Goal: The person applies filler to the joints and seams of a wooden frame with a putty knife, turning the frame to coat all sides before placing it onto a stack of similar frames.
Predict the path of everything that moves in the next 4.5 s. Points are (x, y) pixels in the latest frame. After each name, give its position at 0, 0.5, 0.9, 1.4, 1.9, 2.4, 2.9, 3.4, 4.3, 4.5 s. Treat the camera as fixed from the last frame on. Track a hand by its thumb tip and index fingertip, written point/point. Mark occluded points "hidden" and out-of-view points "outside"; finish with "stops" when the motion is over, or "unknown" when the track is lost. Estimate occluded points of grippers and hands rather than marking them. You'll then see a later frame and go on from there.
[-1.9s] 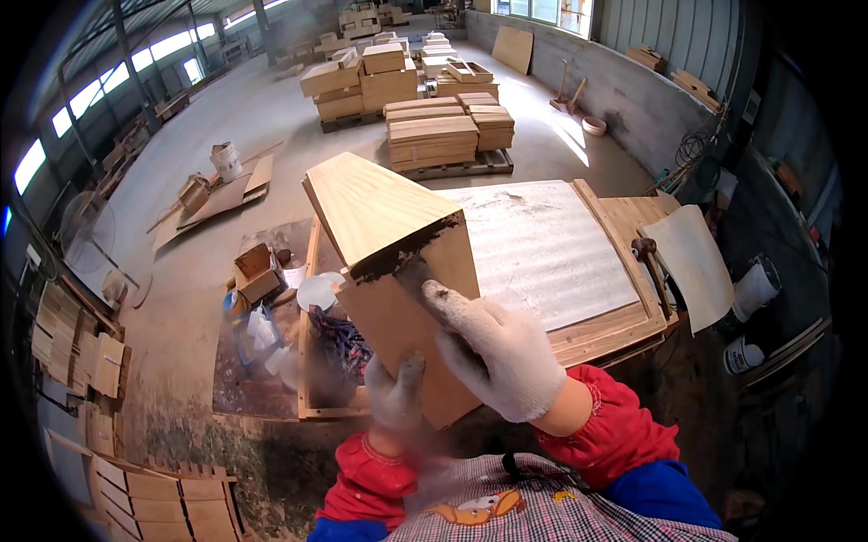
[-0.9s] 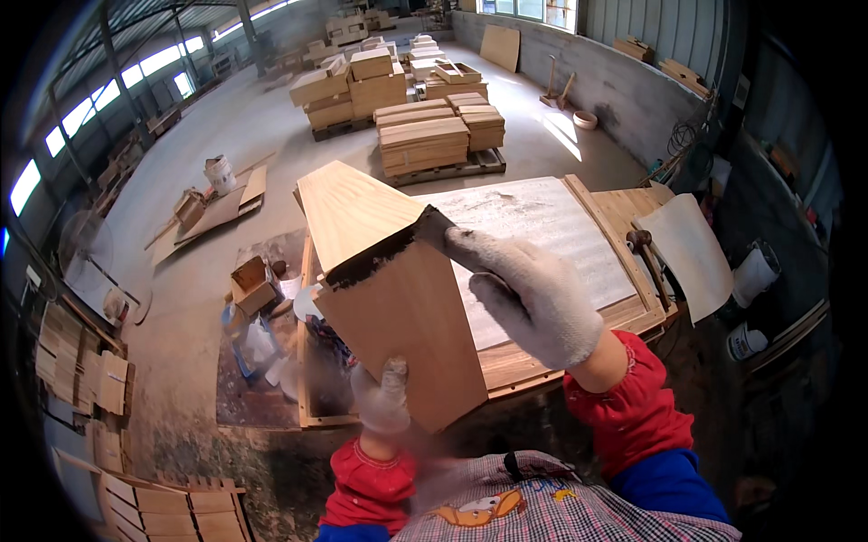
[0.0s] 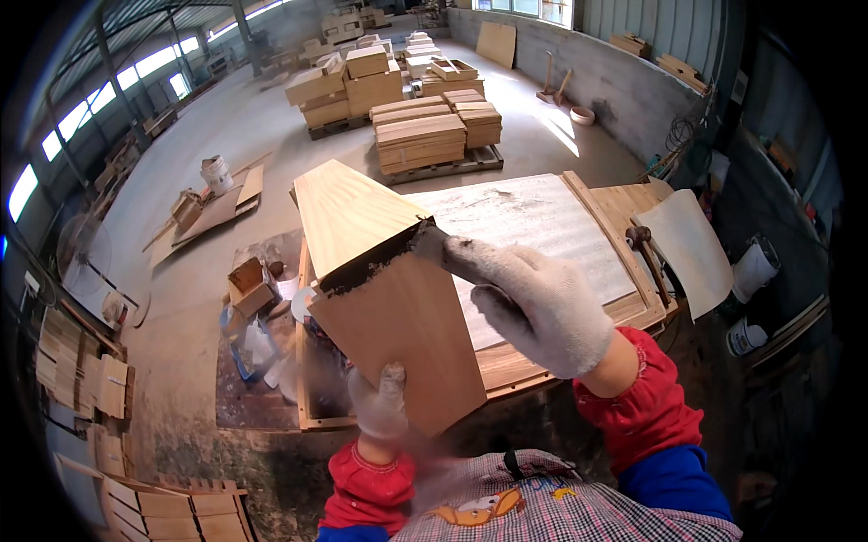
left hand: (394, 364)/(404, 339) (390, 366)/(399, 338) (384, 366)/(392, 343) (380, 365)/(386, 334) (378, 366)/(385, 335) (378, 368)/(386, 338) (381, 369)/(391, 339) (386, 364)/(399, 344) stops
right hand: (490, 294)/(463, 253) (491, 281)/(455, 248) (481, 276)/(463, 232) (463, 294)/(439, 253) (469, 297)/(443, 260) (463, 306)/(434, 263) (450, 319)/(424, 276) (514, 264)/(473, 232) (443, 337)/(395, 298) (495, 284)/(445, 252)

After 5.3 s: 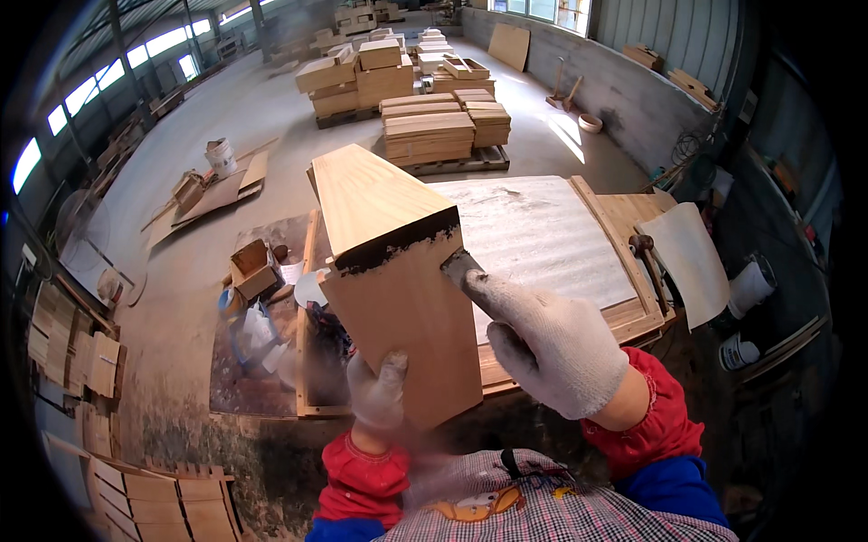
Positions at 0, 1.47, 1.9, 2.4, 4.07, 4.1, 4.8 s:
left hand: (400, 351)/(414, 330) (376, 359)/(388, 338) (340, 369)/(354, 340) (295, 429)/(265, 413) unknown
right hand: (498, 331)/(475, 274) (427, 346)/(394, 295) (454, 331)/(417, 283) (494, 295)/(485, 284) (440, 329)/(433, 337) (437, 333)/(429, 341) (370, 490)/(361, 490)

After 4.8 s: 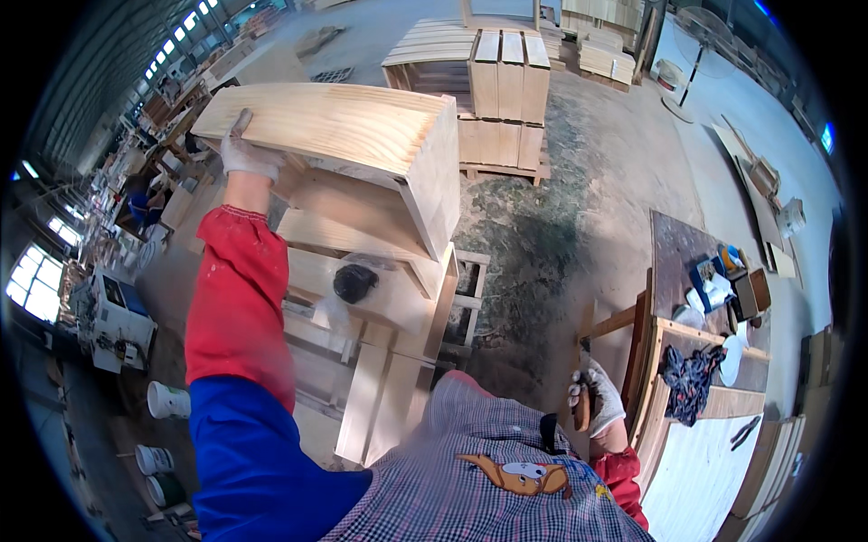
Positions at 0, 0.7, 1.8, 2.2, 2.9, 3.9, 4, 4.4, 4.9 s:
left hand: (252, 109)/(253, 101) (277, 167)/(298, 173) (361, 296)/(368, 279) (363, 297)/(368, 280) (357, 298)/(366, 282) (436, 269)/(403, 233) (451, 248)/(423, 224) (380, 201)/(374, 201) (308, 137)/(307, 133)
right hand: (592, 371)/(587, 358) (536, 297)/(522, 291) (396, 295)/(386, 296) (392, 288)/(387, 296) (394, 291)/(384, 294) (485, 251)/(460, 262) (505, 241)/(480, 251) (507, 248)/(478, 244) (454, 253)/(422, 226)

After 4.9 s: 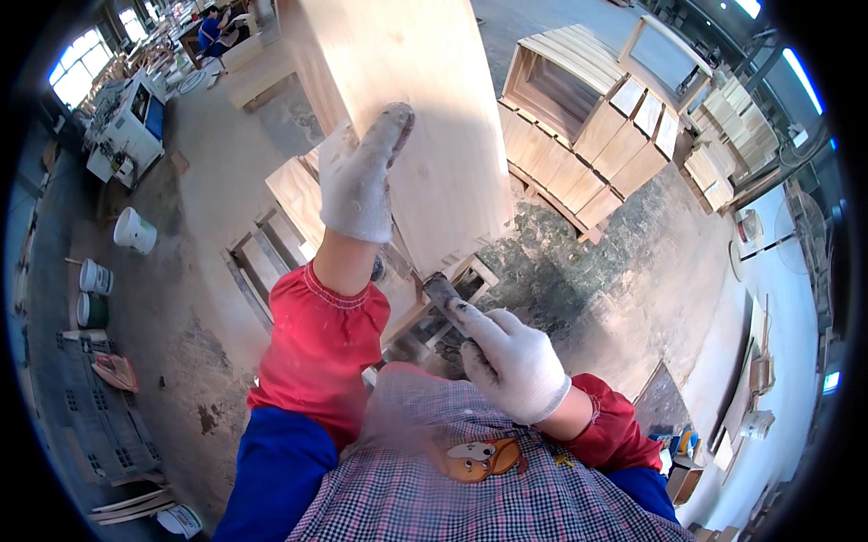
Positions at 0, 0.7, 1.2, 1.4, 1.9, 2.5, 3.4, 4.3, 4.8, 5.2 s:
left hand: (396, 112)/(398, 102) (398, 100)/(406, 94) (391, 95)/(402, 88) (388, 95)/(399, 87) (383, 92)/(389, 86) (379, 87)/(388, 88) (362, 91)/(373, 88) (348, 92)/(365, 92) (351, 106)/(362, 98) (342, 99)/(356, 93)
right hand: (476, 346)/(463, 301) (460, 352)/(451, 297) (473, 342)/(463, 290) (478, 338)/(468, 284) (479, 332)/(469, 276) (497, 321)/(486, 271) (510, 306)/(499, 257) (530, 288)/(523, 249) (533, 277)/(523, 235) (547, 280)/(531, 245)

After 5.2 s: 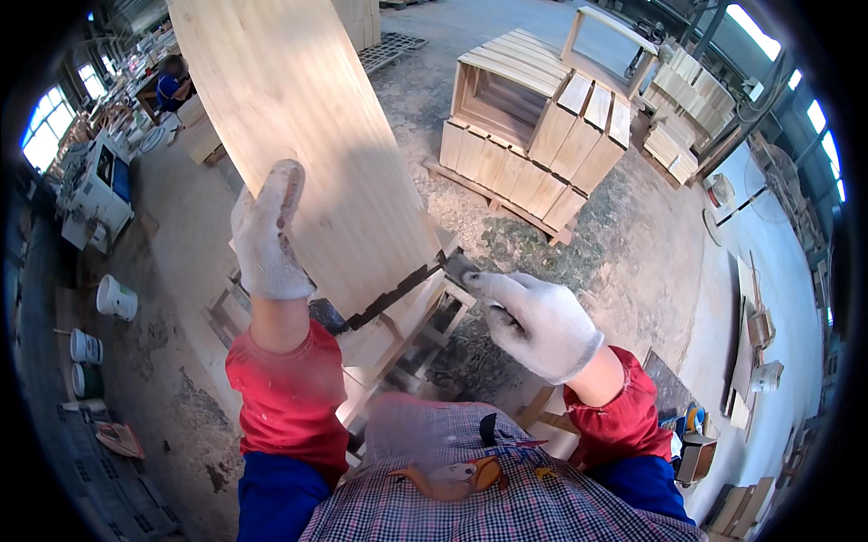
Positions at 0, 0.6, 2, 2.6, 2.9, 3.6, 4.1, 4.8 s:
left hand: (272, 171)/(287, 158) (285, 173)/(301, 156) (279, 161)/(298, 147) (270, 177)/(285, 166) (284, 177)/(292, 164) (378, 286)/(387, 279) (400, 285)/(411, 280) (396, 282)/(409, 281)
right hand: (503, 312)/(481, 280) (440, 366)/(417, 326) (530, 288)/(477, 258) (534, 296)/(488, 264) (512, 285)/(471, 257) (463, 272)/(425, 189) (398, 290)/(349, 209) (400, 282)/(366, 198)

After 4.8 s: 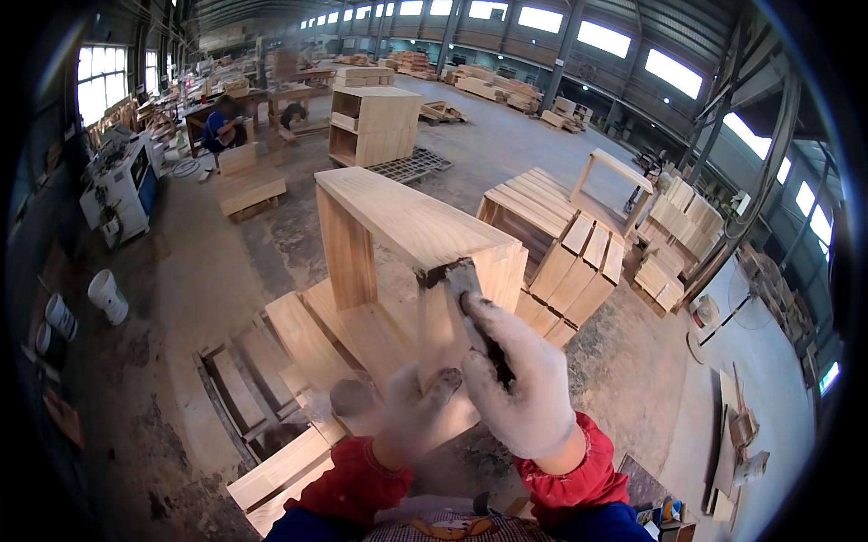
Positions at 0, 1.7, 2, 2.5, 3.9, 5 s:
left hand: (453, 370)/(456, 373) (440, 378)/(441, 382) (436, 382)/(437, 385) (428, 382)/(437, 388) (423, 386)/(429, 389) (433, 392)/(436, 391)
right hand: (481, 363)/(476, 312) (571, 303)/(547, 261) (522, 319)/(512, 278) (511, 344)/(481, 297) (548, 334)/(514, 290) (501, 374)/(466, 320)

